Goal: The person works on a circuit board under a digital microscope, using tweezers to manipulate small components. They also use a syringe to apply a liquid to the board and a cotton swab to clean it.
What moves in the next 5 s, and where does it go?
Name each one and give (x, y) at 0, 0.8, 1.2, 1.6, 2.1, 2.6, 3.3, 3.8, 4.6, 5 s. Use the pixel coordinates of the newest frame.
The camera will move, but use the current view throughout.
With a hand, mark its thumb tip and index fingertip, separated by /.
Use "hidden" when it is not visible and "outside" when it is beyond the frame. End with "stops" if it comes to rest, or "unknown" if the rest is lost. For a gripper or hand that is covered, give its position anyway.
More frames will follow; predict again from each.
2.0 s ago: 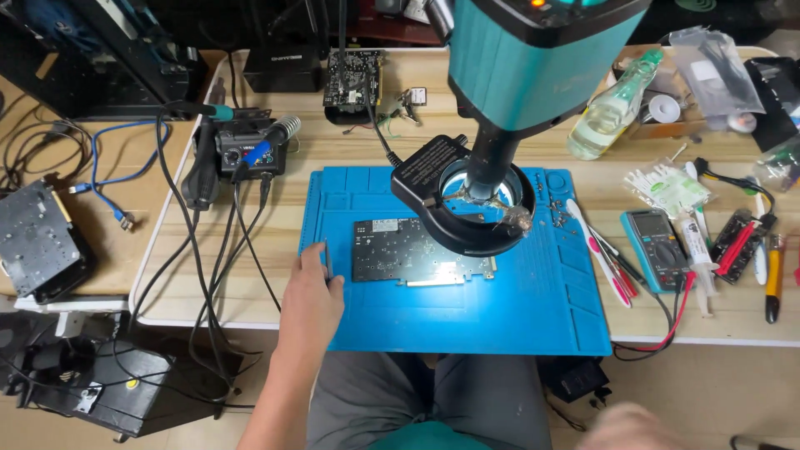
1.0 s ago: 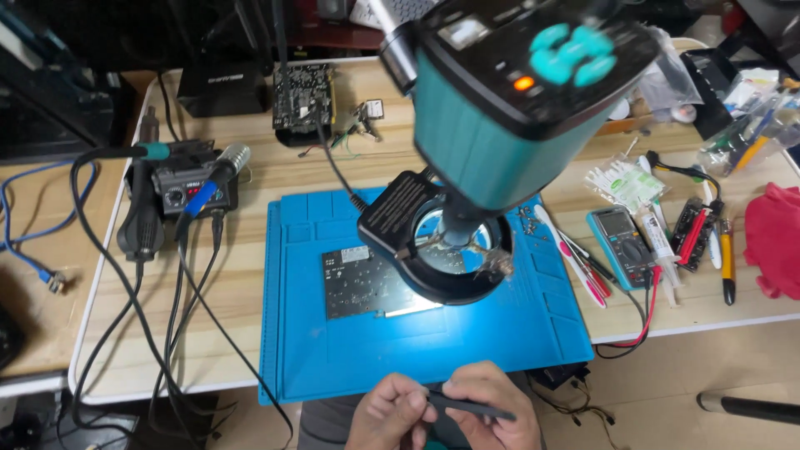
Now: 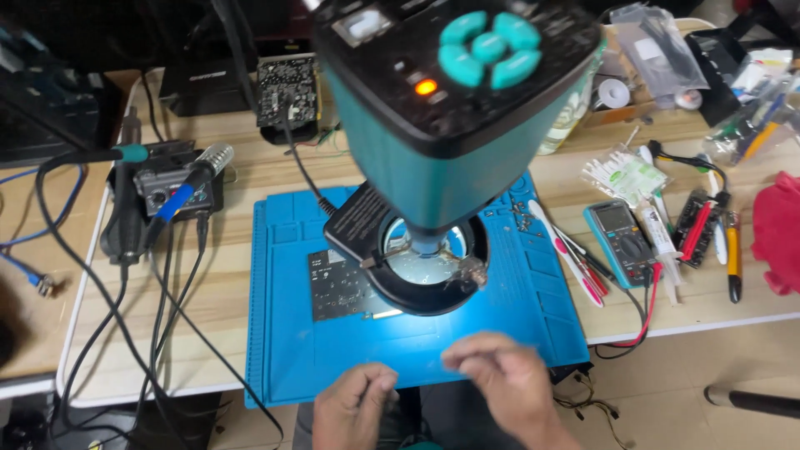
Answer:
black tweezers: (490, 352) (466, 286) (467, 264) (464, 265) stops
left hand: (389, 373)/(396, 385) (369, 319)/(294, 271) (363, 324)/(294, 272) (363, 323)/(296, 273) (362, 323)/(297, 274) (361, 321)/(304, 273) stops
right hand: (460, 359)/(448, 354) (443, 279)/(438, 279) (443, 275)/(439, 271) (444, 275)/(449, 284) (445, 280)/(459, 292) (446, 281)/(453, 289) (437, 283)/(446, 288) (446, 284)/(454, 291) (447, 284)/(448, 289) (445, 283)/(445, 287)

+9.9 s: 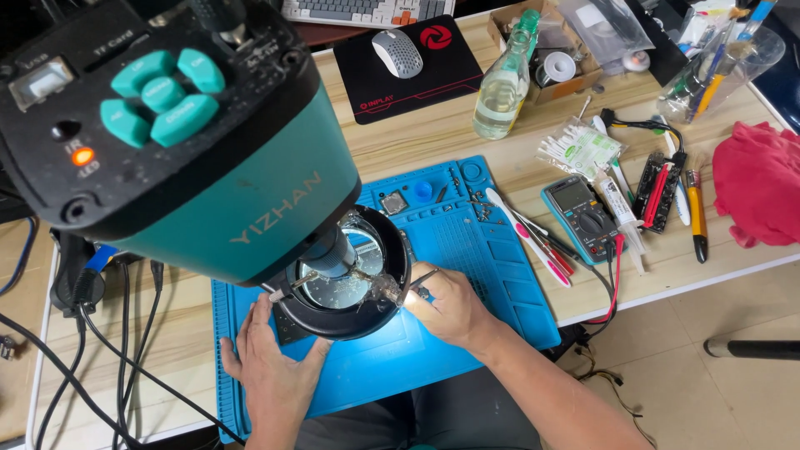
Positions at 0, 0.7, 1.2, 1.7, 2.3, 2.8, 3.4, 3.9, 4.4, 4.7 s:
right hand: (403, 290)/(394, 281) (403, 291)/(396, 283) (401, 289)/(398, 286) (400, 290)/(393, 282) (400, 291)/(393, 281) (399, 291)/(392, 281) (396, 291)/(389, 278) (403, 292)/(405, 293) stops

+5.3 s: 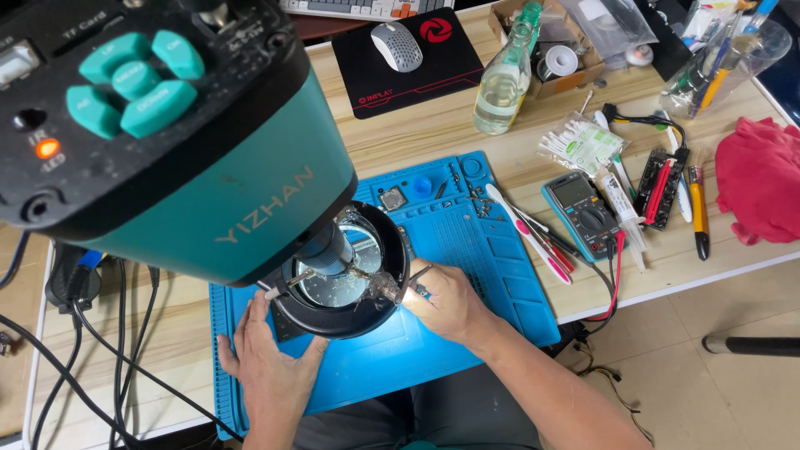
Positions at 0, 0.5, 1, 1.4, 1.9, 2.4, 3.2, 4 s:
black tweezers: (414, 276) (414, 277) (414, 276) (413, 279) (431, 279) (430, 280) (428, 274) (425, 272)
right hand: (403, 289)/(406, 289) (401, 288)/(401, 285) (400, 288)/(402, 287) (399, 290)/(400, 290) (415, 285)/(442, 295) (416, 286)/(442, 294) (414, 286)/(437, 295) (407, 284)/(394, 263)

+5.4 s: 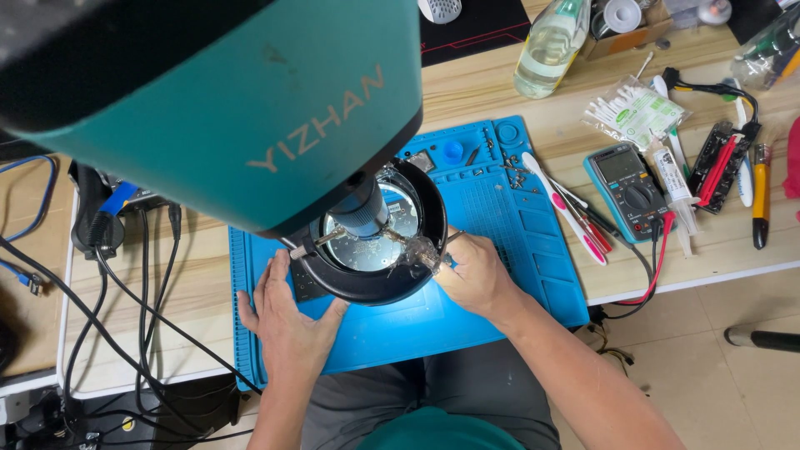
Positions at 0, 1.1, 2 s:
black tweezers: (445, 243) (444, 241) (501, 198)
left hand: (346, 300)/(281, 254) (346, 299)/(279, 253) (292, 377)/(262, 326)
right hand: (431, 252)/(418, 223) (423, 253)/(421, 242) (498, 220)/(493, 189)

